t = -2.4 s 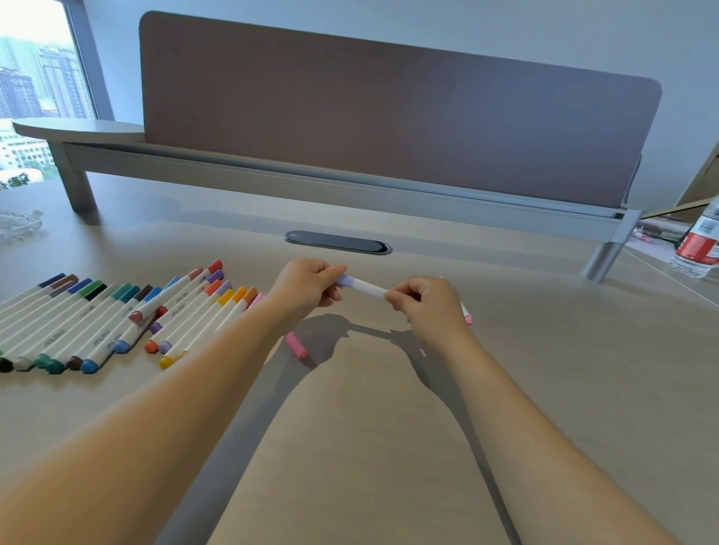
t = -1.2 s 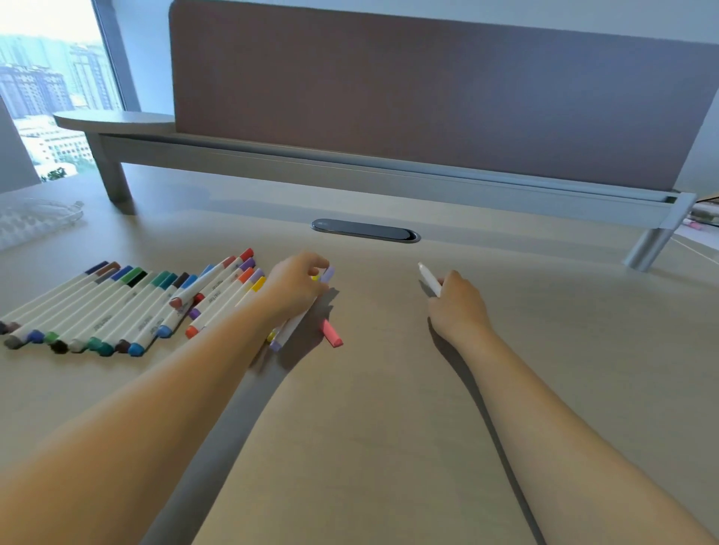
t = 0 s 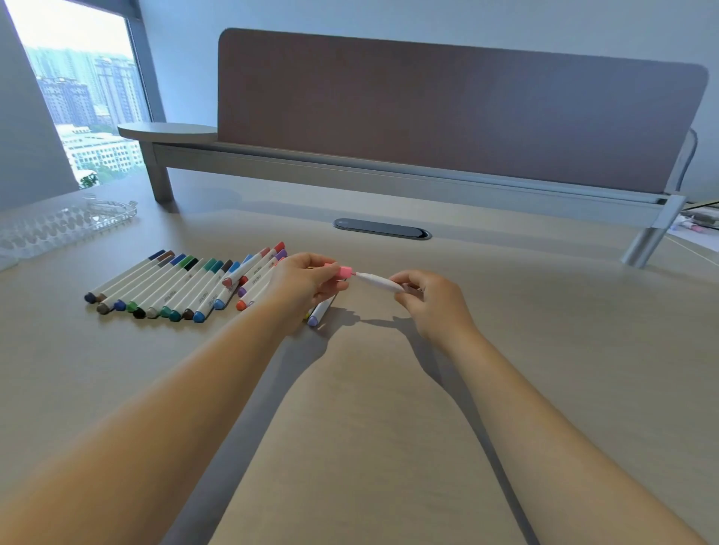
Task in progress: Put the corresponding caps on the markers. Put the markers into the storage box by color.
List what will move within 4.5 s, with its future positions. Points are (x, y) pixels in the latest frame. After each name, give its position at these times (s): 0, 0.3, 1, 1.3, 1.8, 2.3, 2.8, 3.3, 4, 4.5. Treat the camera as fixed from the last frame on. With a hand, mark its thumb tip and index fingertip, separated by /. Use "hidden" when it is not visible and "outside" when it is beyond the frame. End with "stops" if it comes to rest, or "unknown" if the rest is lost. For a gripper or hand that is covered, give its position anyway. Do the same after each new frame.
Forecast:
pink marker: (382, 282) (381, 291) (367, 277) (368, 308) (364, 287) stops
pink marker cap: (345, 272) (349, 279) (351, 263) (365, 284) (369, 270) stops
clear plastic storage box: (39, 233) (39, 233) (39, 233) (39, 233) (39, 233) (39, 233) (21, 270) (92, 231) (147, 337) (174, 369)
left hand: (338, 263)/(340, 264) (342, 268)/(344, 272) (343, 240)/(344, 249) (285, 253)/(288, 261) (118, 277)/(132, 282) outside outside outside outside (10, 440)/(2, 426)
right hand: (396, 289)/(382, 284) (392, 295)/(386, 292) (372, 286)/(376, 294) (361, 303)/(370, 312) (262, 268)/(269, 263) (71, 252)/(75, 248) (59, 235)/(60, 225) (113, 212)/(125, 216) (156, 377)/(127, 370) (196, 420)/(198, 426)

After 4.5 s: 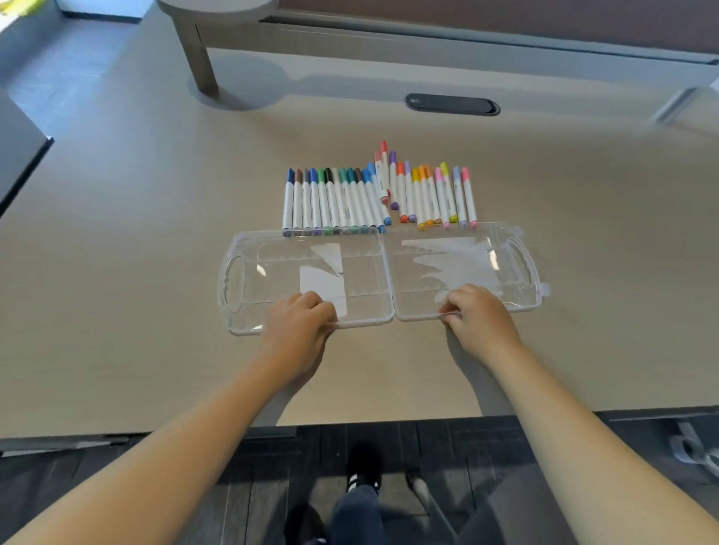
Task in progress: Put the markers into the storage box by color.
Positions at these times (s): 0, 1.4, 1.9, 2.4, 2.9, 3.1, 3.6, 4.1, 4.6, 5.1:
clear plastic storage box: (388, 276) (393, 230) stops
black marker: (331, 200) (331, 200) (311, 145) (275, 204) (259, 232) (263, 234) (279, 237) (282, 243) stops
gray marker: (307, 201) (307, 201) (307, 201) (307, 201) (307, 201) (307, 201) (307, 201) (307, 201) (285, 130) (293, 219)
left hand: (324, 338)/(325, 332) (270, 170)/(270, 168) (242, 185)/(245, 183) (254, 230)/(246, 199) (267, 243)/(257, 192) (269, 250)/(264, 197) (288, 249)/(287, 200) (262, 199)/(261, 192) (247, 201)/(248, 196) (272, 229)/(264, 203)
right hand: (445, 307)/(439, 309) (338, 152)/(336, 152) (322, 155)/(323, 137) (273, 184)/(274, 158) (259, 208)/(259, 188) (281, 196)/(277, 183) (331, 171)/(329, 166) (299, 161)/(297, 157) (293, 149)/(293, 111) (289, 204)/(291, 179)

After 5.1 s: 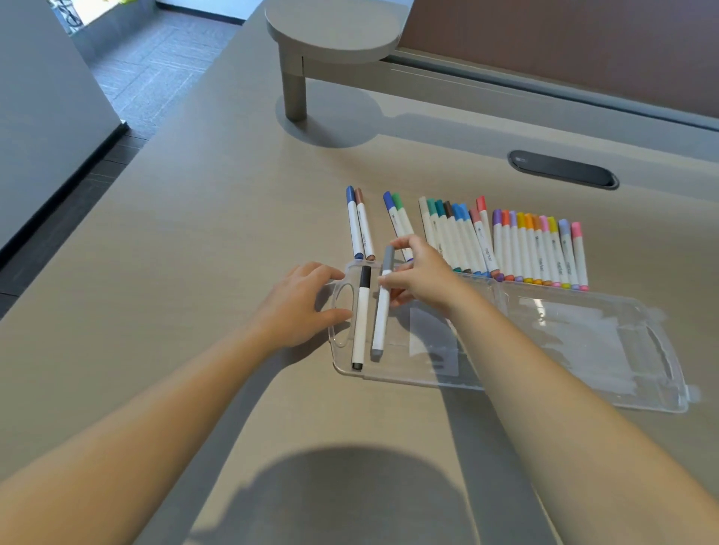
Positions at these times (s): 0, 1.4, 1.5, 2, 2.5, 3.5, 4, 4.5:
gray marker: (382, 303) (373, 333) stops
light gray marker: (428, 224) (418, 210) (429, 200) (401, 297) (389, 328) (344, 332) stops
dark brown marker: (457, 236) (457, 236) (457, 236) (457, 236) (457, 236) (457, 236) (467, 206) (418, 300)
left hand: (353, 307)/(346, 270) (375, 310)/(374, 263) (374, 316)/(376, 264) (373, 301)/(364, 254) (388, 322)/(385, 262) (394, 289)/(387, 253) (393, 284)/(387, 258) (388, 310)/(383, 268)
right hand: (377, 280)/(382, 247) (425, 231)/(433, 199) (430, 223)/(441, 186) (397, 272)/(404, 240) (418, 272)/(410, 254) (456, 244)/(453, 228) (456, 225)/(473, 183) (409, 271)/(412, 244)

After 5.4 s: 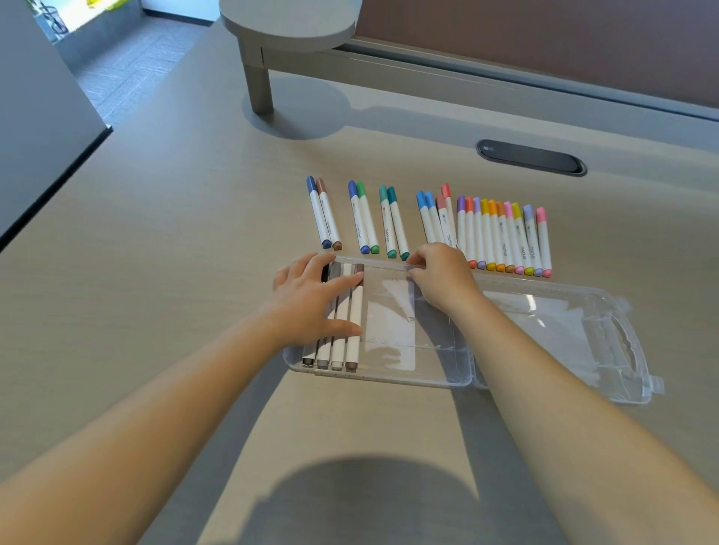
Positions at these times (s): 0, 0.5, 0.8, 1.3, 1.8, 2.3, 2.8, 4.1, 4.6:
clear plastic storage box: (465, 324) (427, 326) stops
dark brown marker: (355, 317) (308, 312) stops
light brown marker: (329, 214) (329, 214) (329, 214) (330, 194) (326, 273) (320, 319) (346, 317) (292, 307) (292, 307)
navy blue marker: (318, 212) (318, 212) (318, 212) (318, 212) (318, 212) (318, 212) (318, 212) (319, 207) (373, 225)
left hand: (364, 323)/(366, 264) (322, 275)/(310, 240) (289, 255)/(290, 246) (281, 251)/(285, 251) (293, 286)/(290, 247) (314, 321)/(309, 257) (351, 325)/(354, 258) (281, 233)/(284, 227) (320, 271)/(317, 240)
right hand: (412, 263)/(407, 255) (373, 262)/(372, 263) (344, 209)/(343, 202) (339, 211)/(340, 188) (323, 254)/(326, 217) (334, 270)/(330, 254) (397, 260)/(394, 260) (324, 214)/(324, 197) (362, 224)/(375, 168)

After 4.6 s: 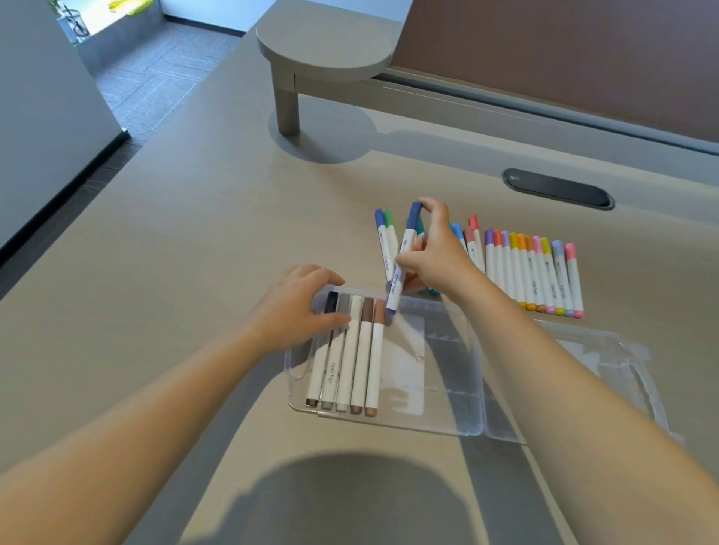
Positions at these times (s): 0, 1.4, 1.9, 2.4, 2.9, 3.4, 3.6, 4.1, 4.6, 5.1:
clear plastic storage box: (476, 365) (449, 359) (443, 356) stops
navy blue marker: (403, 258) (357, 352) stops
royal blue marker: (385, 247) (385, 247) (375, 225) (371, 284) (353, 337) (353, 350) (355, 349) (382, 351) stops
bright blue marker: (458, 235) (458, 235) (458, 235) (458, 235) (458, 235) (458, 235) (458, 235) (458, 235) (452, 242) (398, 344)
left hand: (350, 308)/(346, 274) (367, 351)/(363, 281) (338, 316)/(326, 258) (335, 293)/(332, 264) (334, 305)/(328, 270) (361, 340)/(361, 276) (363, 342)/(367, 283) (390, 334)/(379, 271) (386, 333)/(376, 271) (371, 324)/(359, 261)
right hand: (394, 259)/(408, 202) (413, 252)/(409, 252) (387, 246)/(384, 219) (373, 270)/(378, 230) (352, 304)/(350, 275) (401, 279)/(397, 270) (413, 271)/(409, 269) (458, 258)/(456, 246) (435, 255)/(468, 175) (389, 309)/(390, 283)

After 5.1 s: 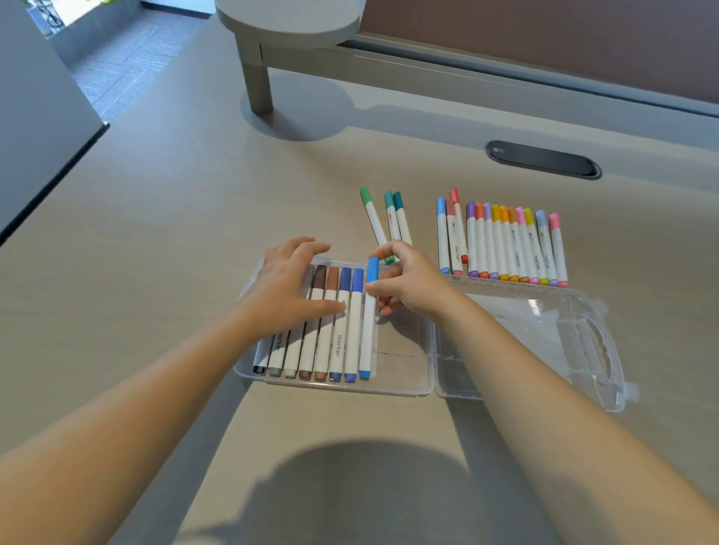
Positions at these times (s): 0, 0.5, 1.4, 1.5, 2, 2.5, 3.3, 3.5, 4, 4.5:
bright blue marker: (368, 318) (369, 328) (353, 321) stops
light blue marker: (443, 236) (443, 236) (426, 201) (411, 235) (382, 326) (383, 331) (348, 320) stops
dark teal marker: (403, 224) (403, 224) (403, 224) (403, 224) (403, 224) (403, 224) (398, 215) (407, 200) (380, 283) (365, 328)
left hand: (346, 302)/(332, 238) (375, 320)/(377, 263) (373, 306)/(368, 261) (369, 291)/(362, 260) (343, 292)/(343, 261) (388, 327)/(386, 266) (360, 323)/(362, 257) (362, 323)/(358, 256) (339, 293)/(337, 248) (352, 316)/(346, 260)
right hand: (364, 285)/(365, 259) (431, 240)/(427, 229) (415, 218)/(450, 135) (404, 241)/(421, 169) (376, 290)/(375, 264) (442, 267)/(435, 264) (401, 227)/(405, 211) (408, 222)/(417, 190) (378, 255)/(383, 225) (367, 279)/(366, 258)

